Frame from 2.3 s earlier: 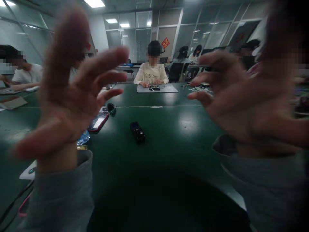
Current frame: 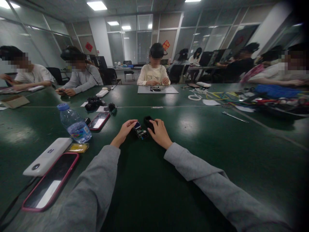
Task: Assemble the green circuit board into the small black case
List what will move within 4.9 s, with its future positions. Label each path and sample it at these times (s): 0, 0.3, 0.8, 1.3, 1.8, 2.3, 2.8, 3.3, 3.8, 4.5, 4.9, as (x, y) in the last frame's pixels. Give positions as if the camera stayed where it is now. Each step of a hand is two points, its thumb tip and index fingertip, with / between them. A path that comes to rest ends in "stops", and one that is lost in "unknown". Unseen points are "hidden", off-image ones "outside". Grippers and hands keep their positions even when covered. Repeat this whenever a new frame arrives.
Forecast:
left hand: (136, 123)/(137, 121) (136, 123)/(137, 121) (140, 125)/(139, 121) (141, 128)/(140, 121) stops
right hand: (150, 128)/(150, 120) (151, 126)/(150, 120) (145, 133)/(144, 126) stops

